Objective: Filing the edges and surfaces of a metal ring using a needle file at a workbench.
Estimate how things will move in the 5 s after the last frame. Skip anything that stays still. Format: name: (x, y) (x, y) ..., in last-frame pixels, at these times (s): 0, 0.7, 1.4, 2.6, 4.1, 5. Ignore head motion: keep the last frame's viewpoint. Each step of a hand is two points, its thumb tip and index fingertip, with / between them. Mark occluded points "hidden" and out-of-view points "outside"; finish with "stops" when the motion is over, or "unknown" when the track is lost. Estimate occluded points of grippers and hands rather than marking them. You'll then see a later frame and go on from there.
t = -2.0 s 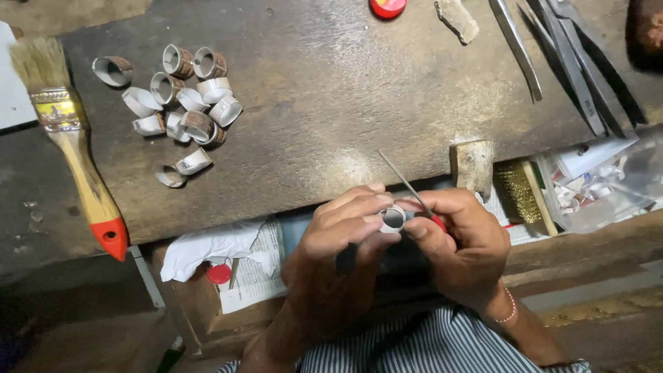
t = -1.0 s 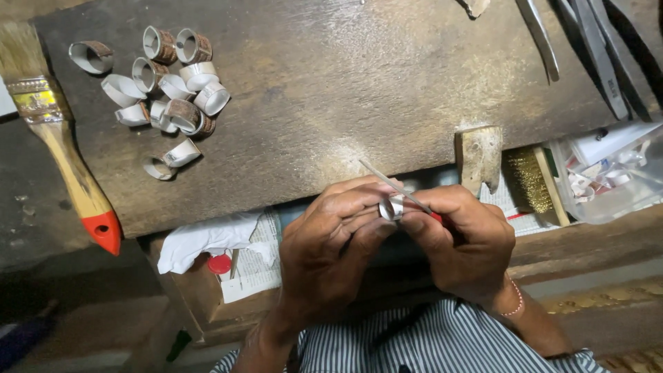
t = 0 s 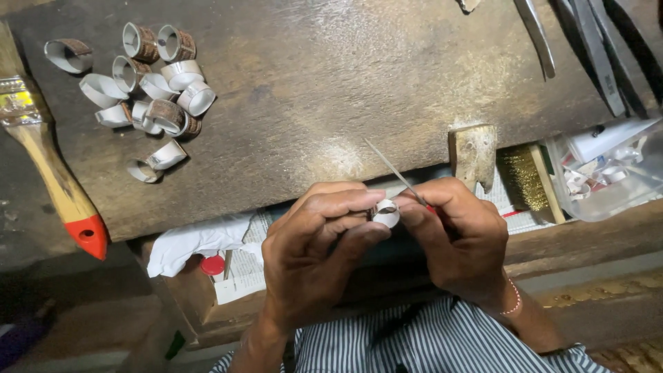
silver metal ring: (385, 213) (382, 214) (382, 208) (370, 214) stops
needle file with red handle: (400, 176) (389, 180) (394, 178) (379, 174) (371, 178) (468, 181)
left hand: (379, 226)/(367, 209) (377, 229)/(363, 201) (374, 228)/(363, 201) (373, 232)/(342, 191) (376, 230)/(359, 201) (375, 229)/(347, 194)
right hand: (409, 205)/(403, 204) (405, 212)/(396, 200) (404, 207)/(401, 195) (399, 207)/(400, 180) (397, 209)/(397, 182) (451, 222)/(443, 187)

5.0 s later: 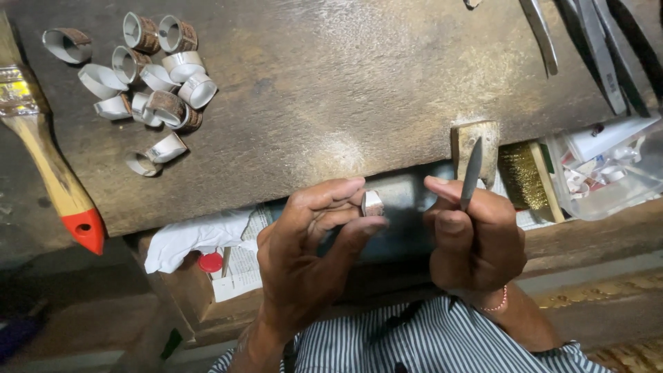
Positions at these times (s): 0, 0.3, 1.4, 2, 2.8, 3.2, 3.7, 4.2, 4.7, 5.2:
silver metal ring: (373, 204) (371, 202) (377, 196) (360, 178) (355, 168) (356, 165) (347, 162) (358, 159) (359, 162) (358, 166)
needle file with red handle: (470, 176) (440, 182) (378, 182) (385, 174) (368, 159) (381, 162) (368, 169) (352, 150) (360, 155) (352, 156)
left hand: (376, 224)/(349, 188) (374, 222)/(348, 187) (349, 212)/(358, 196) (357, 183)/(345, 162) (354, 180)/(365, 178) (364, 178)/(358, 173) (362, 170)/(363, 169) (361, 175)/(365, 168) (368, 177)/(370, 174) (362, 176)/(365, 171)
right hand: (453, 216)/(444, 182) (444, 210)/(427, 187) (397, 206)/(398, 189) (412, 209)/(408, 180) (416, 217)/(400, 179) (419, 216)/(410, 181) (431, 217)/(398, 189) (420, 215)/(385, 167) (424, 217)/(394, 180) (417, 216)/(386, 171)

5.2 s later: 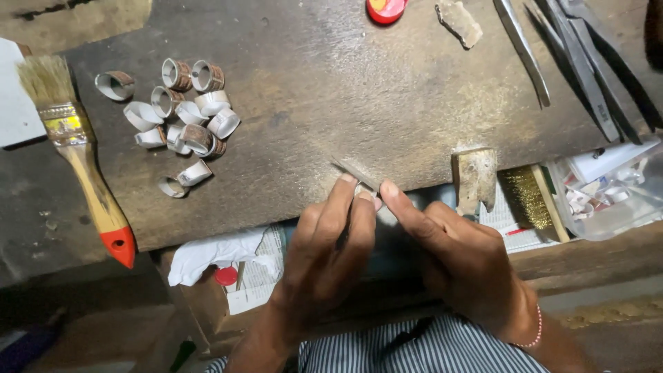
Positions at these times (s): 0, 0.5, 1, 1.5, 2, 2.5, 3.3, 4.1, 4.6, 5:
needle file with red handle: (359, 179) (368, 186) (354, 169) (354, 165) (371, 179) (375, 170) (379, 195) (361, 180) (376, 197) (372, 183)
right hand: (421, 236)/(392, 194) (439, 245)/(404, 212) (417, 227)/(386, 190) (407, 229)/(386, 187) (428, 244)/(405, 209) (414, 225)/(404, 184) (423, 247)/(407, 212) (418, 243)/(391, 195) (425, 251)/(410, 216) (432, 245)/(403, 202)

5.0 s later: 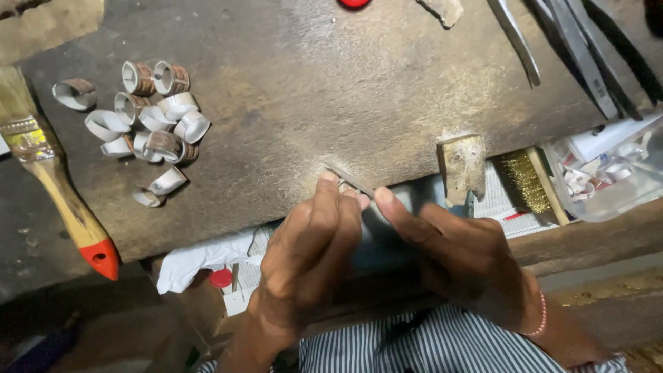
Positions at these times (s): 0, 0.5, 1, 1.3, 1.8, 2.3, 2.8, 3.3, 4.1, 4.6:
needle file with red handle: (353, 182) (341, 181) (336, 178) (360, 197) (350, 189) (337, 180) (328, 172) (326, 169) (338, 181) (333, 178)
left hand: (358, 202)/(357, 198) (354, 198)/(352, 200) (351, 213)/(352, 206) (357, 213)/(352, 204) (353, 213)/(351, 205) (345, 224)/(352, 205) (348, 222)/(349, 203) (347, 214)/(349, 209) (344, 215)/(350, 207) (341, 234)/(349, 209)
right hand: (418, 241)/(385, 200) (403, 226)/(374, 196) (405, 240)/(369, 195) (417, 245)/(397, 215) (401, 247)/(385, 211) (415, 234)/(372, 203) (402, 231)/(363, 191) (393, 227)/(359, 190) (410, 242)/(376, 200) (417, 223)/(369, 198)

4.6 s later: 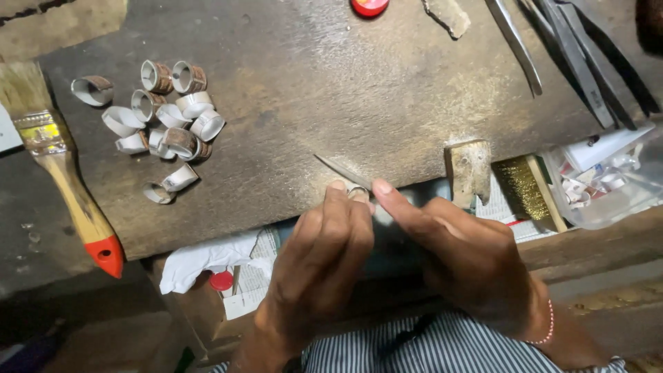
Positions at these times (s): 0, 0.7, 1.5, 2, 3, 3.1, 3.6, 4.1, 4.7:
needle file with red handle: (347, 174) (335, 174) (365, 190) (367, 194) (375, 199) (360, 190) (359, 189) (369, 182) (387, 187)
left hand: (357, 228)/(364, 204) (352, 212)/(357, 202) (363, 213)/(362, 209) (356, 209)/(361, 206) (363, 203)/(360, 201) (358, 200)/(362, 204) (360, 209)/(361, 201) (346, 216)/(347, 211) (364, 195)/(357, 201)
right hand: (430, 222)/(384, 195) (398, 228)/(370, 191) (433, 240)/(404, 212) (423, 251)/(405, 215) (437, 248)/(411, 220) (420, 238)/(397, 208) (422, 243)/(394, 209) (416, 237)/(402, 186) (428, 229)/(413, 200)

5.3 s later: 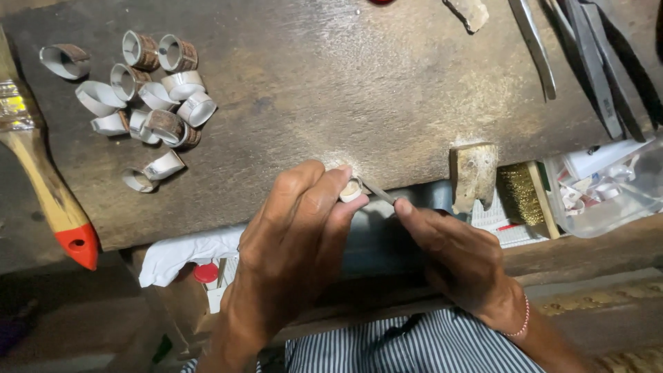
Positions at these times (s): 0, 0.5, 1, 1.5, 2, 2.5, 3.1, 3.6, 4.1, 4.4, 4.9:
needle file with red handle: (380, 194) (380, 198) (380, 199) (379, 197) (376, 194) (374, 189) (398, 192) (386, 198) (383, 195) (386, 202) (387, 188)
left hand: (353, 202)/(356, 202) (339, 203)/(347, 197) (343, 203)/(341, 176) (345, 204)/(339, 177) (344, 205)/(340, 175) (348, 204)/(336, 174) (353, 207)/(337, 185) (349, 206)/(342, 177) (355, 207)/(344, 182) (355, 201)/(342, 184) (344, 205)/(345, 182)
right hand: (424, 236)/(406, 212) (432, 236)/(409, 210) (424, 228)/(403, 212) (414, 242)/(402, 212) (404, 238)/(396, 204) (407, 233)/(394, 198) (433, 232)/(423, 206) (441, 229)/(408, 208) (437, 235)/(408, 211) (410, 253)/(410, 209) (416, 226)/(413, 204)

